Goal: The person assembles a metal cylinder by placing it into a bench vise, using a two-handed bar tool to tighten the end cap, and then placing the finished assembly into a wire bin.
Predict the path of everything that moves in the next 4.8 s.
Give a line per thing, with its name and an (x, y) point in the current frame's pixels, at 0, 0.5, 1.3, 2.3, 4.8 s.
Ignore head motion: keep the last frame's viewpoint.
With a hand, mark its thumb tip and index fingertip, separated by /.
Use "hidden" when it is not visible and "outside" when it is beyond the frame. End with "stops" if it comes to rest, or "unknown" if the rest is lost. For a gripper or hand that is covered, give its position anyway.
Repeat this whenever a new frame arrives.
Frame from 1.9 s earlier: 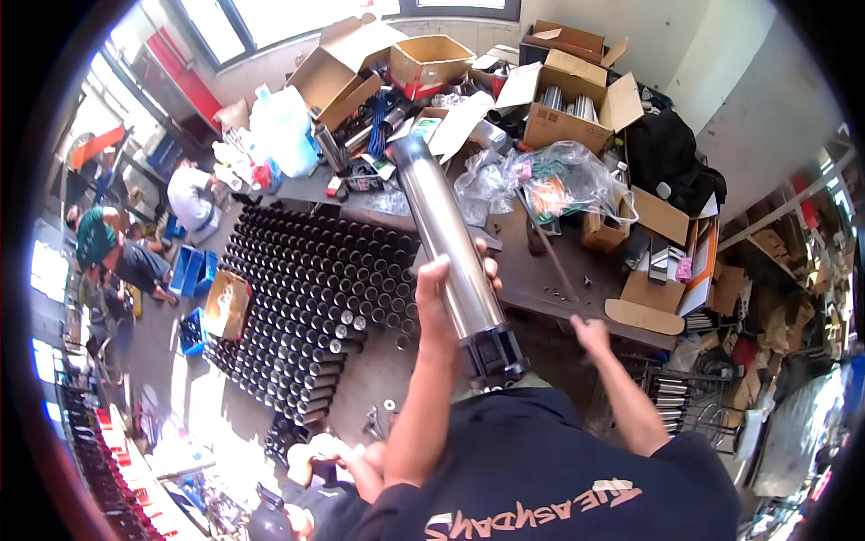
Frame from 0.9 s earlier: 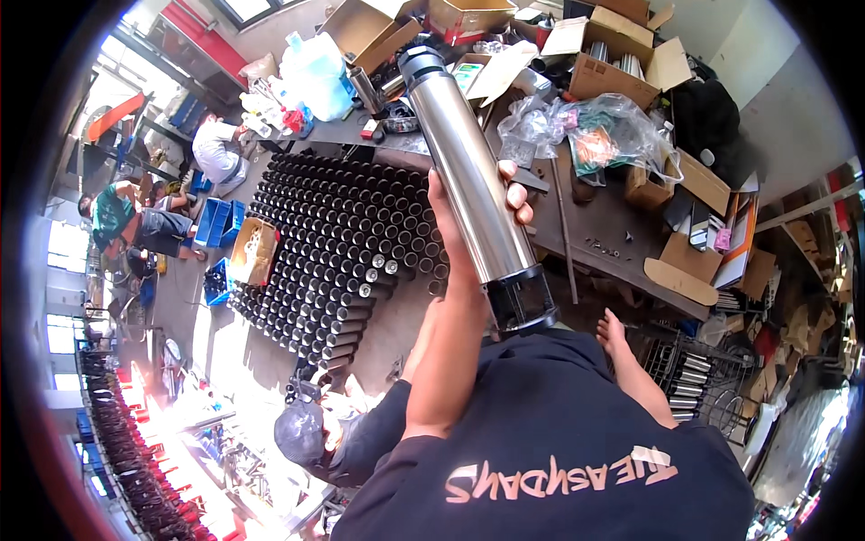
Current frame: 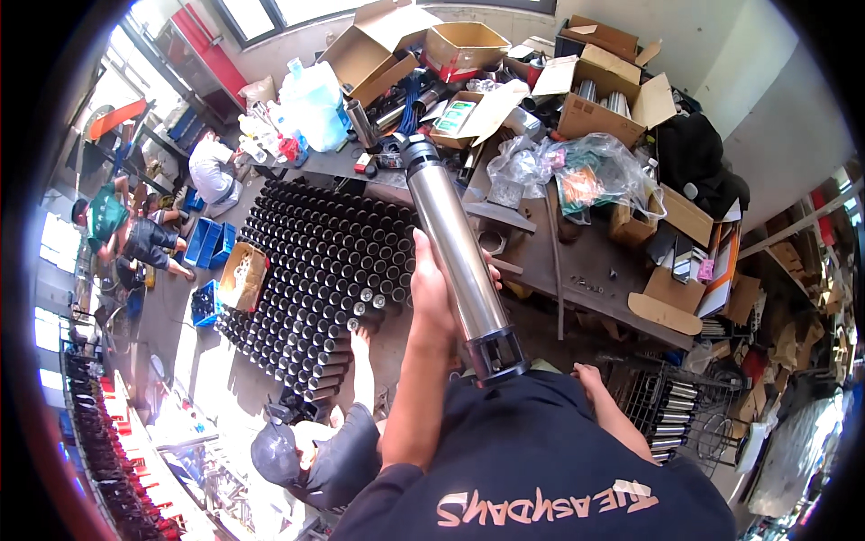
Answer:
steel cylinder with black end caps: (456, 254) (464, 253) (450, 255) (471, 248) (502, 180)
left hand: (412, 233)/(475, 242) (422, 229)/(478, 224) (415, 246)/(465, 249) (439, 232)/(486, 243) (484, 174)/(486, 167)
right hand: (575, 362)/(572, 370) (574, 374)/(576, 378) (576, 375)/(579, 378) (576, 364)/(578, 366) (497, 190)/(487, 196)

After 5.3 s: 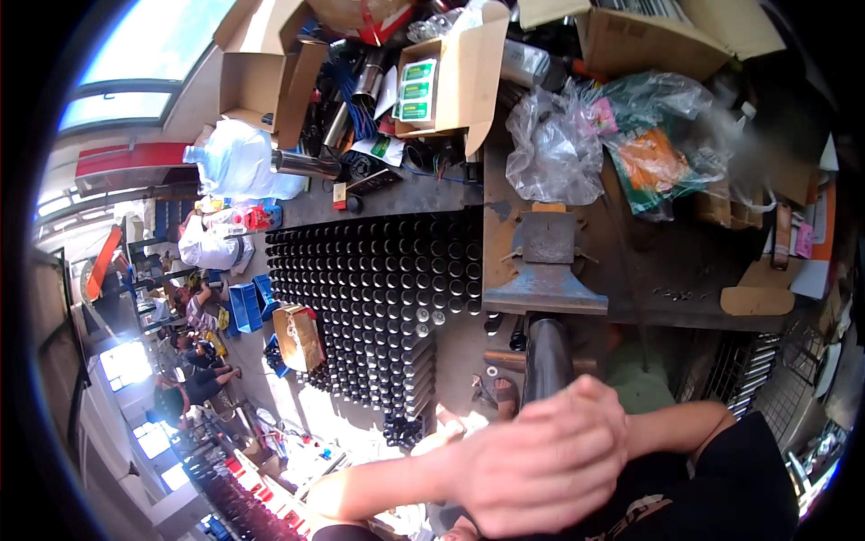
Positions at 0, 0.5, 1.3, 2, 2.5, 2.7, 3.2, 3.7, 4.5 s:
steel cylinder with black end caps: (547, 379) (497, 509) outside outside (540, 422) (535, 436) (511, 499) (527, 423) (500, 462)
left hand: (576, 505)/(615, 485) (518, 467)/(530, 416) outside (459, 538)/outside (484, 429)/(575, 409) (479, 445)/(554, 421) (453, 503)/(531, 485) (461, 433)/(551, 407) (440, 476)/(518, 449)
right hand: (543, 434)/(528, 410) outside (682, 366)/(688, 354) (656, 349)/(660, 339) (714, 345)/(715, 345) (691, 346)/(692, 345) (690, 356)/(692, 356) (692, 349)/(693, 348) (691, 342)/(693, 339)

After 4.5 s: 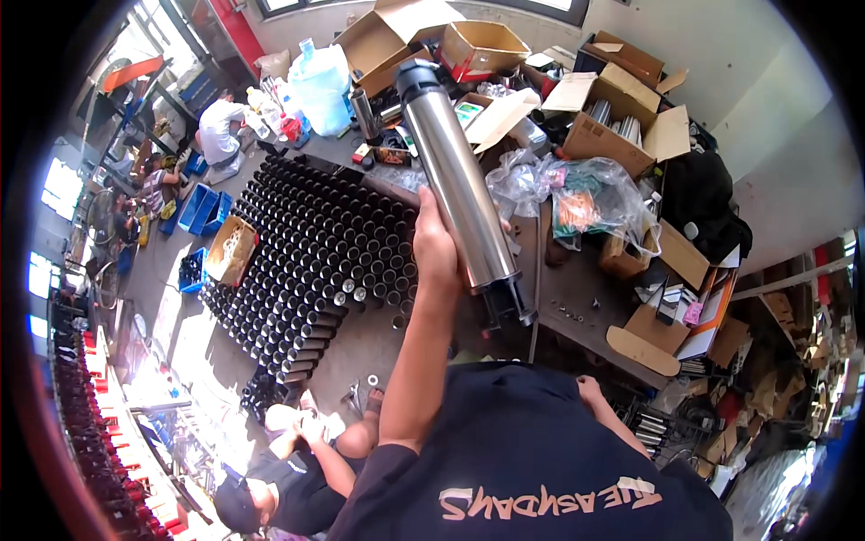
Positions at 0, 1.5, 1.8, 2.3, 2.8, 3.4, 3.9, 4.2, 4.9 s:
steel cylinder with black end caps: (461, 193) (460, 191) (461, 201) (468, 217) (453, 235) (438, 233) (454, 234) (498, 258) (662, 411)
left hand: (419, 190)/(475, 188) (423, 193)/(469, 196) (424, 197)/(469, 206) (433, 213)/(484, 218) (421, 217)/(461, 226) (409, 218)/(447, 224) (427, 232)/(446, 228) (492, 199)/(511, 202) (701, 393)/(694, 397)
right hand: (572, 380)/(575, 382) (568, 387)/(571, 388) (563, 378)/(566, 379) (515, 314)/(495, 305) (514, 336)/(499, 330) (514, 331)/(505, 329) (471, 355)/(463, 326) (484, 362)/(479, 341) (580, 464)/(584, 431)

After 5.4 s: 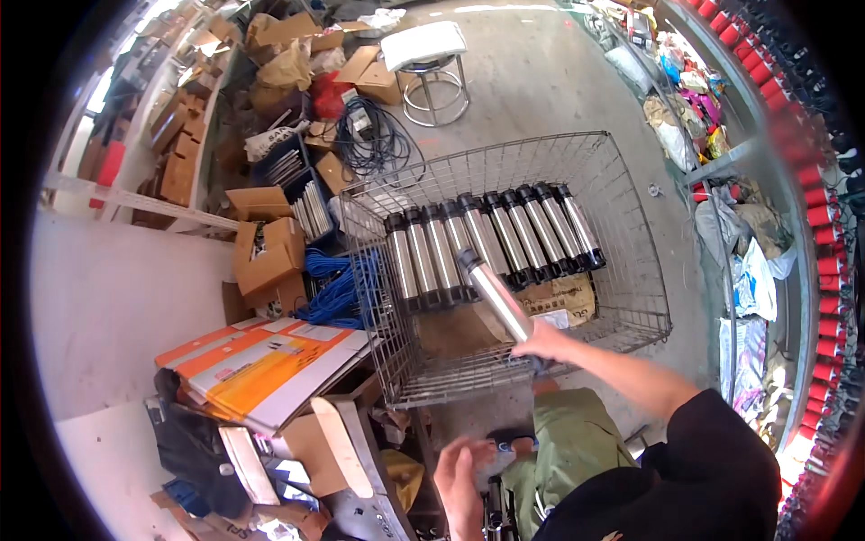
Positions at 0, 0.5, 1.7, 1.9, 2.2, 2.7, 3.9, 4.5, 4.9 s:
steel cylinder with black end caps: (500, 304) (500, 240) hidden hidden hidden hidden hidden hidden hidden
steel cylinder with black end caps: hidden hidden (497, 502) (497, 502) (492, 515) outside outside outside outside
left hand: (464, 453)/(468, 440) (476, 467)/(478, 464) (526, 503)/(530, 503) (501, 504)/(502, 513) (489, 514)/(500, 511) outside outside outside outside
right hand: (515, 355)/(521, 339) (510, 267)/(518, 251) (416, 468)/(412, 474) (421, 498)/(419, 497) (415, 514)/(423, 510) (409, 509)/(420, 496) outside outside outside

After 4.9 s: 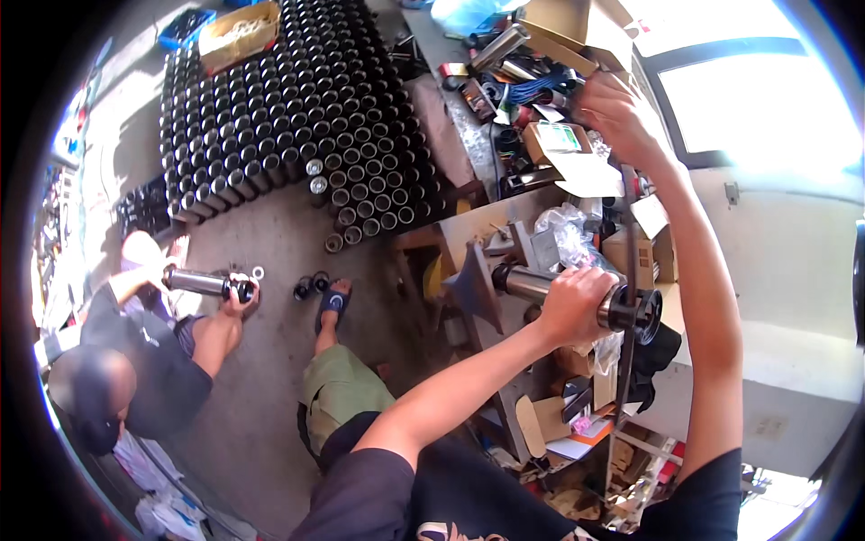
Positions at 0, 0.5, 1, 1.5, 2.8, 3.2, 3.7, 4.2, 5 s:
steel cylinder with black end caps: (568, 295) (574, 273) (576, 261) stops
long metal bar: (630, 311) (628, 318) (554, 230) (644, 252) (611, 249) (568, 205) (607, 209) (581, 131) (656, 279)
left hand: (613, 313)/(609, 278) (607, 279)/(598, 247) (402, 260)/(375, 228) (552, 208)/(532, 197) (675, 217)/(672, 203) (490, 197)/(479, 213) (526, 222)/(504, 208) (547, 100)/(528, 76) (601, 157)/(602, 142)
right hand: (591, 129)/(582, 117) (565, 433)/(579, 410) (372, 197)/(354, 210) (663, 263)/(671, 248) (437, 304)/(407, 320) (549, 260)/(539, 259) (642, 180)/(641, 177) (630, 229)/(635, 224) (623, 366)/(627, 369)

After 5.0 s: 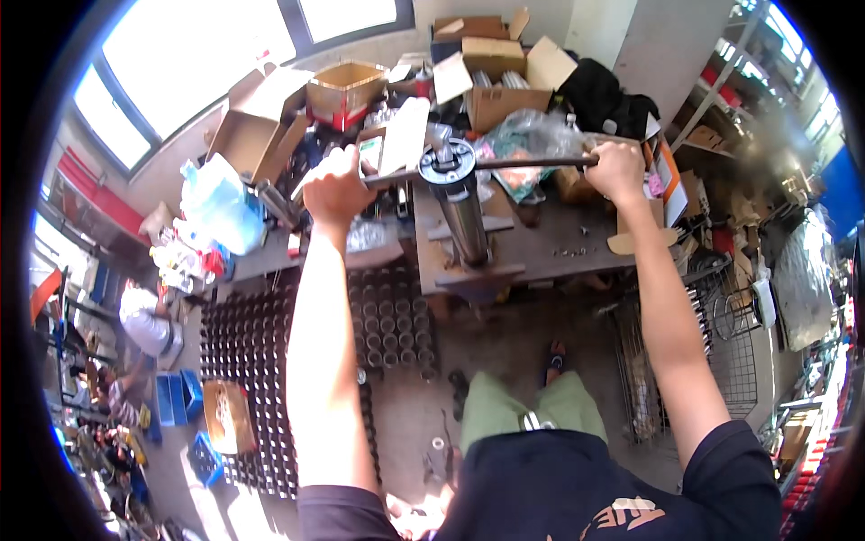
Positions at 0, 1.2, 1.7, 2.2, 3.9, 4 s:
steel cylinder with black end caps: (462, 214) (468, 207) (595, 147) (595, 165) (541, 158) (537, 158)
long metal bar: (466, 168) (586, 176) (568, 239) (555, 245) stops
left hand: (372, 166)/(358, 167) (434, 197)/(450, 200) (575, 185)/(553, 171) (562, 214)/(589, 187) (503, 178)/(513, 170) (491, 181)/(502, 168)
right hand: (587, 163)/(593, 158) (648, 200)/(656, 208) (581, 305)/(587, 312) (550, 299)/(558, 309) (584, 315)/(587, 325) (584, 315)/(587, 325)

